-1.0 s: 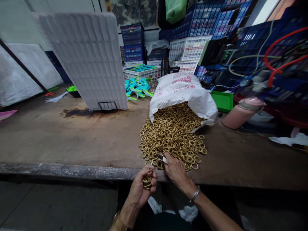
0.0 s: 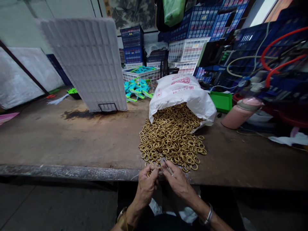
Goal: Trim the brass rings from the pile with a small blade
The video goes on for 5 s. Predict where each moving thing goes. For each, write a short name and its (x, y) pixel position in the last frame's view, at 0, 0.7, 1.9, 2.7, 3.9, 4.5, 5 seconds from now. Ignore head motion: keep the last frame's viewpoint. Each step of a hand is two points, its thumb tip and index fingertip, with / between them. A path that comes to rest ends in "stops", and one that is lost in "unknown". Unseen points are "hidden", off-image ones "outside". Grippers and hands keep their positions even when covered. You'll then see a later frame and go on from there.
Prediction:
small blade with white-wrapped handle: (168, 169) (170, 169) (166, 175) (160, 160) (173, 162) (172, 165) (171, 165)
bunch of brass rings: (150, 175) (150, 177) (150, 178) (143, 181) (155, 172) (157, 181) (157, 183)
left hand: (159, 168)/(158, 174) (160, 170)/(161, 174) (161, 173)/(159, 180) (145, 169)/(148, 167) (164, 167)/(167, 169) (161, 169)/(161, 171) (162, 170)/(161, 173)
right hand: (162, 167)/(162, 172) (162, 167)/(164, 173) (170, 180)/(162, 176) (163, 163)/(160, 161) (164, 163)/(164, 167) stops

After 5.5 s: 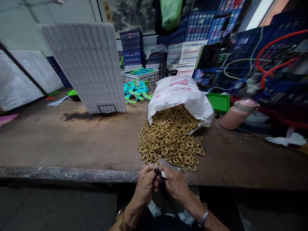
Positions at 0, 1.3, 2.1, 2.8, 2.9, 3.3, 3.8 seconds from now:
small blade with white-wrapped handle: (163, 174) (174, 161) (166, 170) (167, 168) (167, 168) (165, 169) (165, 170)
bunch of brass rings: hidden (150, 183) (146, 174) stops
brass ring: hidden (167, 160) (158, 170) (158, 172) (158, 175) (158, 177) (157, 173)
left hand: (158, 169)/(157, 170) (156, 172)/(157, 168) (156, 169)/(158, 174) (159, 172)/(159, 173) (160, 172)/(160, 172) (159, 171)/(159, 175) (156, 169)/(157, 175)
right hand: (169, 178)/(162, 175) (169, 159)/(166, 159) (161, 169)/(157, 168) (160, 166)/(162, 171) (160, 166)/(162, 171) (159, 167)/(161, 172) (163, 170)/(160, 173)

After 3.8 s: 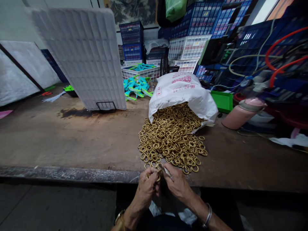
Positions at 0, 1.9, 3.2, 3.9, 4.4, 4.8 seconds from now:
small blade with white-wrapped handle: (167, 171) (157, 163) (170, 167) (171, 170) (164, 176) (168, 172)
brass ring: hidden hidden (162, 175) (161, 173) (158, 173) (146, 171)
right hand: (164, 171)/(162, 174) (159, 165)/(157, 163) (162, 169)/(164, 175) (164, 169)/(165, 176) (169, 180)/(162, 178) (169, 174)/(167, 173)

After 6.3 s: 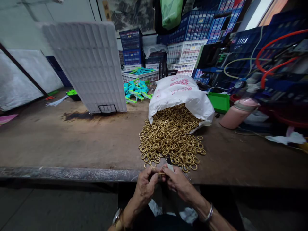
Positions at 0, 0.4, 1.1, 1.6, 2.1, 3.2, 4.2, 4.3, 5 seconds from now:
small blade with white-wrapped handle: (170, 166) (165, 169) (164, 173) (162, 174) (164, 167) (170, 164) (168, 161) (168, 161) (166, 163)
brass ring: (161, 174) (158, 170) (156, 169) (154, 171) (153, 171) hidden hidden hidden hidden
left hand: (159, 174)/(163, 175) (159, 172)/(160, 178) (156, 168)/(156, 175) (158, 169)/(156, 175) (151, 170)/(151, 176) (158, 165)/(157, 165) (159, 166)/(160, 167) (158, 165)/(159, 169) (157, 166)/(157, 172)
right hand: (162, 167)/(163, 173) (158, 168)/(159, 174) (164, 174)/(161, 176) (166, 176)/(160, 176) (168, 169)/(164, 169) (164, 161)/(165, 165) (160, 162)/(161, 166) stops

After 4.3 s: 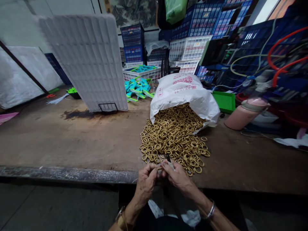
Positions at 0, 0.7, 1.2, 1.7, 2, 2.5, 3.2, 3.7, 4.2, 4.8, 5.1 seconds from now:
small blade with white-wrapped handle: (170, 164) (168, 166) (163, 172) (170, 163) (173, 149) (165, 151) (170, 161) (169, 164) (170, 162) (168, 162) (166, 163)
bunch of brass rings: hidden hidden hidden hidden (153, 187) (150, 183) (153, 179) (154, 178) hidden hidden hidden
brass ring: hidden hidden hidden hidden hidden hidden (163, 164) (160, 165) (161, 168) (162, 171) (159, 165)
left hand: (161, 168)/(162, 172) (160, 169)/(159, 175) (159, 167)/(157, 172) (160, 172)/(159, 177) (156, 169)/(159, 177) (153, 170)/(156, 171) (157, 163)/(157, 162) (157, 164)/(159, 169) (159, 166)/(159, 165) (161, 167)/(161, 168) (160, 165)/(159, 171)
right hand: (162, 164)/(163, 169) (162, 164)/(164, 170) (168, 176)/(160, 173) (172, 165)/(168, 166) (173, 151)/(171, 150) (169, 152)/(167, 151) (165, 159)/(166, 164) (163, 161)/(164, 168) (162, 162)/(163, 166) (159, 165)/(161, 169) (159, 161)/(162, 167)

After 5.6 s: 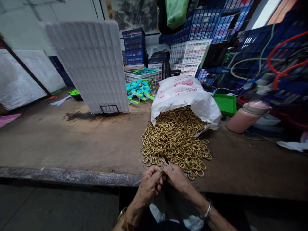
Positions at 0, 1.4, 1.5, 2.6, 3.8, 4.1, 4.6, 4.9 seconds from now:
small blade with white-wrapped handle: (168, 164) (169, 163) (167, 168) (165, 164) (174, 170) (171, 168) (173, 168) (167, 174)
bunch of brass rings: hidden (156, 182) (155, 183) (158, 220) hidden hidden hidden hidden
brass ring: hidden hidden hidden hidden (166, 176) (165, 173) (163, 172) (162, 171)
left hand: (161, 169)/(162, 175) (157, 168)/(160, 174) (157, 168)/(160, 172) (164, 198)/(163, 203) (165, 172)/(164, 181) (165, 173)/(167, 182) (159, 169)/(161, 176) (162, 169)/(161, 177)
right hand: (161, 165)/(163, 173) (162, 164)/(159, 171) (158, 168)/(159, 179) (167, 166)/(166, 165) (166, 168)/(168, 176) (163, 167)/(166, 178) (166, 168)/(167, 175) (170, 179)/(165, 179)

